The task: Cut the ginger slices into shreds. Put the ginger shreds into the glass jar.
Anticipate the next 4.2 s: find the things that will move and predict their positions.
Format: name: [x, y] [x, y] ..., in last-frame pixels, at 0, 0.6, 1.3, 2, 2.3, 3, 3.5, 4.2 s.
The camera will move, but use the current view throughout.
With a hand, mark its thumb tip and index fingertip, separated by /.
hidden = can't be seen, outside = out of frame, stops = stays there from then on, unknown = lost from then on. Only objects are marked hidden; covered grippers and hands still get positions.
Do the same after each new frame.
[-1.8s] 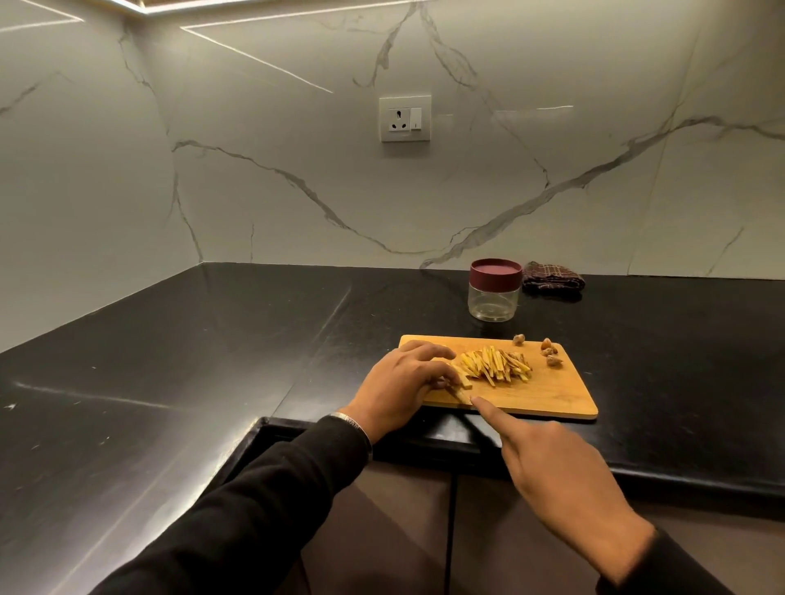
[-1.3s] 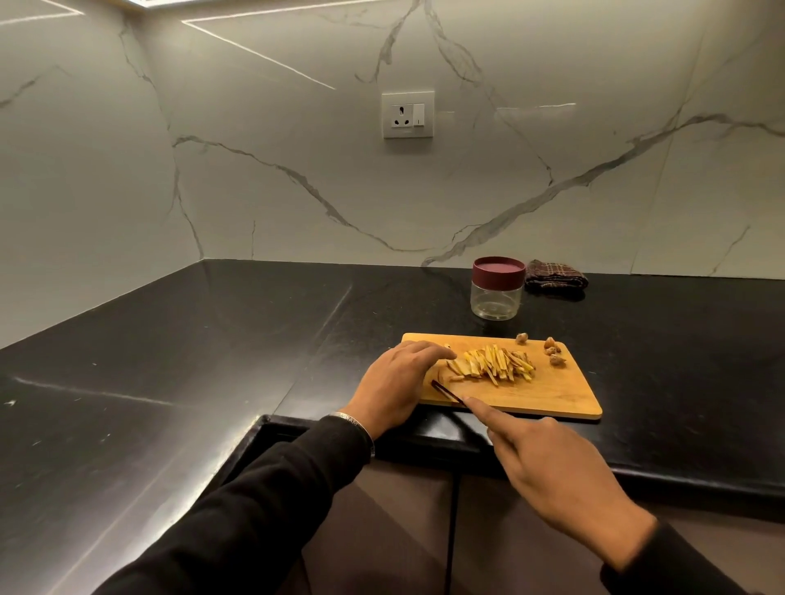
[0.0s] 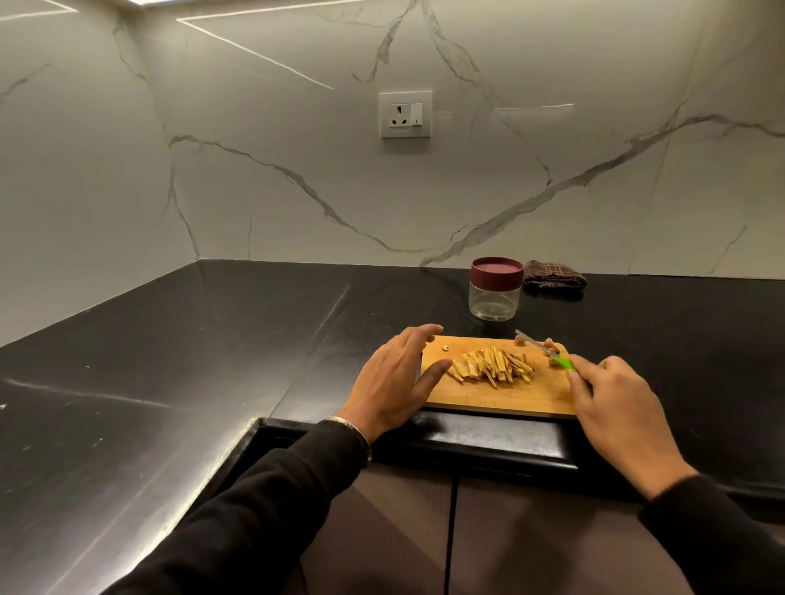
green-handled knife: [554, 357] [543, 370] [556, 379] stops
clear glass jar: [494, 302] [494, 302] [494, 302] [471, 284] [466, 285] [463, 284] [458, 285] [461, 300]
maroon jar lid: [497, 272] [497, 272] [497, 272] [485, 258] [494, 275] [491, 279] [485, 277] [483, 280]
left hand: [448, 358]/[438, 325] [451, 364]/[443, 333] [474, 291]/[462, 275] [481, 294]/[457, 256] [468, 282]/[459, 260] [472, 287]/[462, 260] [467, 287]/[456, 261] [472, 314]/[462, 265]
right hand: [569, 368]/[567, 352] [551, 360]/[554, 343] [483, 284]/[509, 243] [478, 255]/[502, 233] [481, 253]/[490, 266] [483, 252]/[481, 260] [495, 246]/[487, 255] [480, 270]/[478, 252]

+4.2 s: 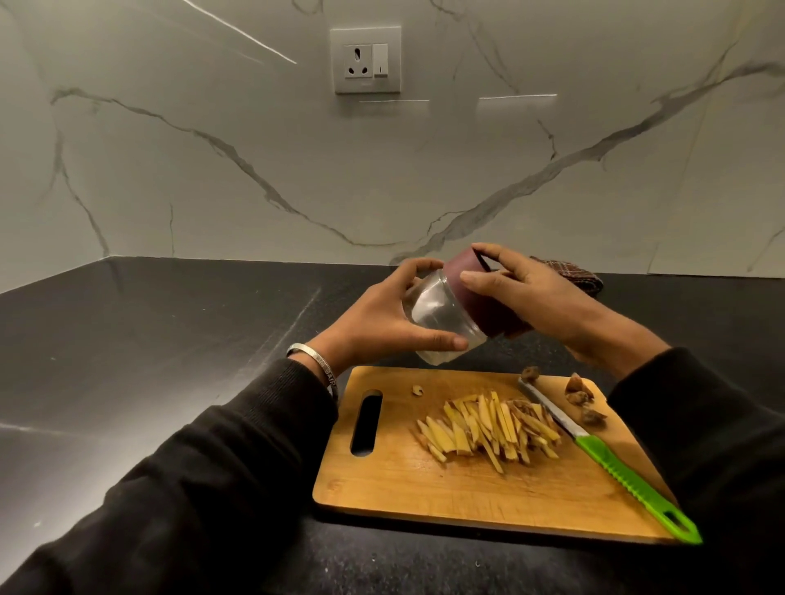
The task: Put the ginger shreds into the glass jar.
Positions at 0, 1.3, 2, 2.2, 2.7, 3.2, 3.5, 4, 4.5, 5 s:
maroon jar lid: [483, 291] [511, 317] [514, 339] [505, 337] stops
tiny ginger scrap: [417, 390] [417, 390] [417, 390] [417, 390] [417, 390] [418, 391] [422, 390] [468, 337] [540, 375] hidden
left hand: [458, 337]/[442, 263] [442, 320]/[408, 272] [436, 329]/[401, 276] [413, 243]/[391, 234] [397, 405]/[425, 371] [414, 387]/[433, 366] [422, 388]/[429, 381] [462, 337]/[460, 339] [468, 339]/[457, 348] [414, 445]/[476, 378]
right hand: [470, 270]/[467, 243] [486, 333]/[506, 282] [482, 321]/[497, 279] [497, 288]/[495, 285] [546, 466]/[459, 378] [526, 447]/[461, 384] [458, 353]/[455, 339] [473, 344]/[462, 322] [549, 375]/[528, 375] [559, 453]/[474, 386]

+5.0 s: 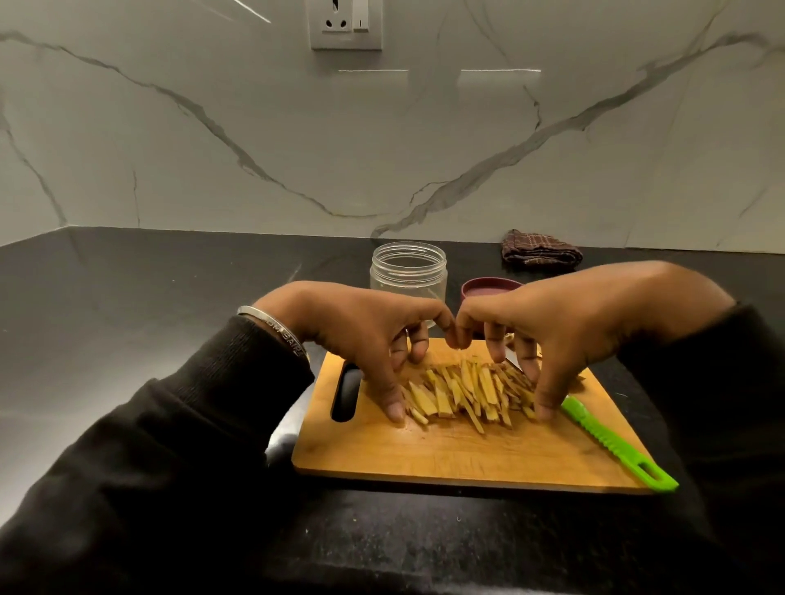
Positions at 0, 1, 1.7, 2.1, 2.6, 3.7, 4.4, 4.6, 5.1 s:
large bunch of ginger shreds: [467, 394] [452, 373] [451, 375] [451, 374] [459, 371] [458, 374] [458, 371] [456, 366] [447, 357]
flat ginger slice: hidden hidden [501, 371] [492, 366] hidden [519, 336] hidden hidden hidden
left hand: [396, 410]/[458, 344] [412, 371]/[436, 345] [409, 377]/[435, 346] [411, 378]/[438, 346] [427, 365]/[450, 335] [413, 365]/[439, 326] [424, 391]/[445, 328] [429, 378]/[437, 325] [424, 361]/[429, 318]
right hand: [539, 413]/[457, 351] [473, 359]/[436, 333] [491, 360]/[459, 330] [498, 379]/[455, 343] [486, 365]/[452, 332] [505, 320]/[477, 300] [475, 411]/[435, 326] [448, 404]/[417, 328] [414, 401]/[408, 318]

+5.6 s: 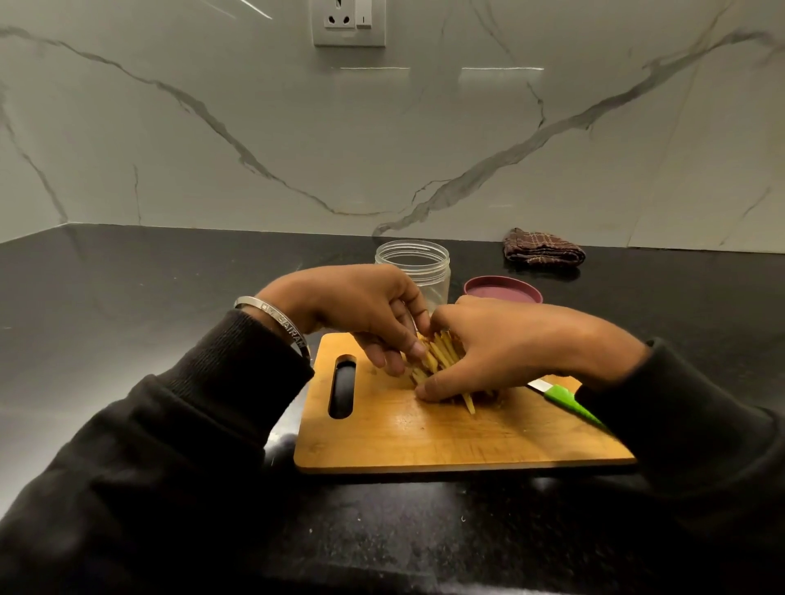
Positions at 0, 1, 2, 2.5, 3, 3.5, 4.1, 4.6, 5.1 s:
clear glass jar: [417, 270] [417, 270] [417, 270] [417, 270] [409, 285] [418, 283] [423, 288] [418, 290] [413, 287]
large bunch of ginger shreds: [443, 356] [440, 354] [442, 347] [444, 325] [454, 296] [486, 216] [428, 244] [422, 299] [400, 315]
left hand: [419, 346]/[427, 332] [419, 351]/[422, 343] [423, 345]/[421, 338] [436, 261]/[424, 262] [421, 274]/[396, 237] [437, 303]/[409, 233] [442, 303]/[417, 237] [438, 302]/[413, 242] [435, 304]/[403, 241]
right hand: [414, 392]/[424, 339] [413, 382]/[421, 346] [421, 357]/[418, 341] [429, 343]/[417, 317] [435, 310]/[429, 309] [467, 216]/[462, 223] [419, 258]/[425, 261] [412, 269]/[410, 264] [420, 260]/[423, 258]

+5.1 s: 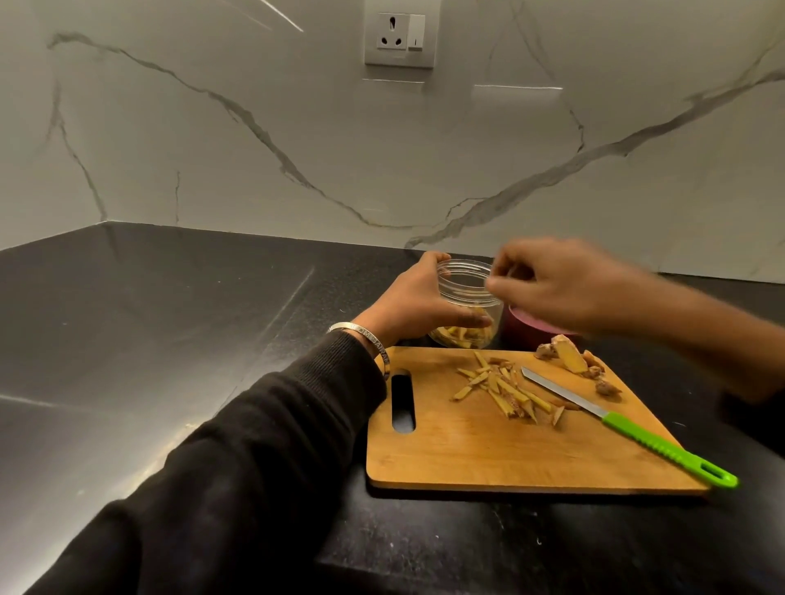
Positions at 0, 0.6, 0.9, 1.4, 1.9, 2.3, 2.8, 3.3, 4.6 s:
small bunch of ginger shreds: [507, 388] [486, 386] [465, 383] [479, 386] [481, 385] [529, 270] [480, 256] [469, 295] hidden
right hand: [483, 281]/[484, 279] [463, 402]/[445, 342] [449, 397]/[436, 382] [452, 393]/[459, 391] [457, 374]/[470, 381] [512, 221]/[506, 261] [453, 215]/[466, 233] [445, 270]/[443, 284] [591, 462]/[568, 426]

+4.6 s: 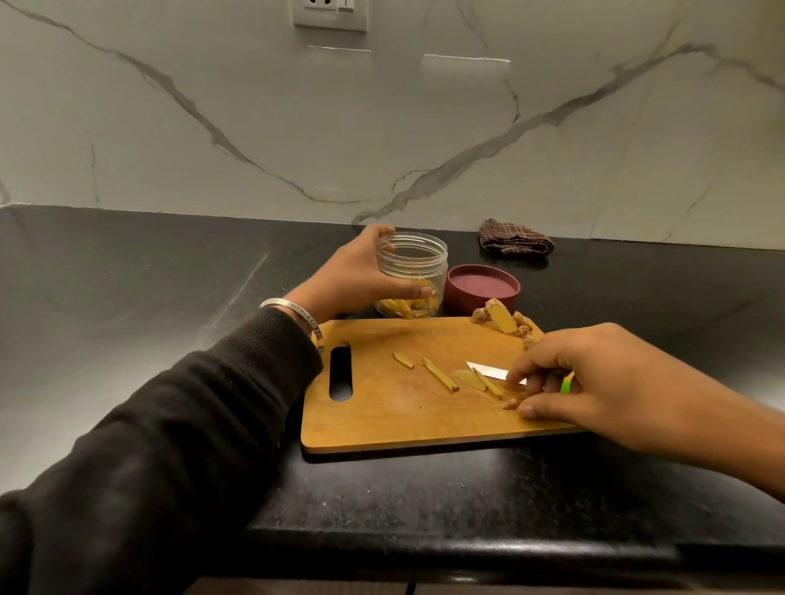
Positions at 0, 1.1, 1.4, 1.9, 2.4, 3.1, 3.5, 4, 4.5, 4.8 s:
few ginger shreds: [466, 378] [426, 364] [424, 359] [425, 363] [424, 367] [430, 368] [432, 354] [422, 225] hidden hidden
right hand: [513, 410]/[494, 381] [408, 385]/[378, 333] [408, 371]/[388, 356] [412, 370]/[396, 352] [409, 373]/[397, 364] [425, 359]/[402, 351] [430, 355]/[416, 350] [425, 224]/[420, 219] [418, 228]/[415, 225] [436, 382]/[437, 377]

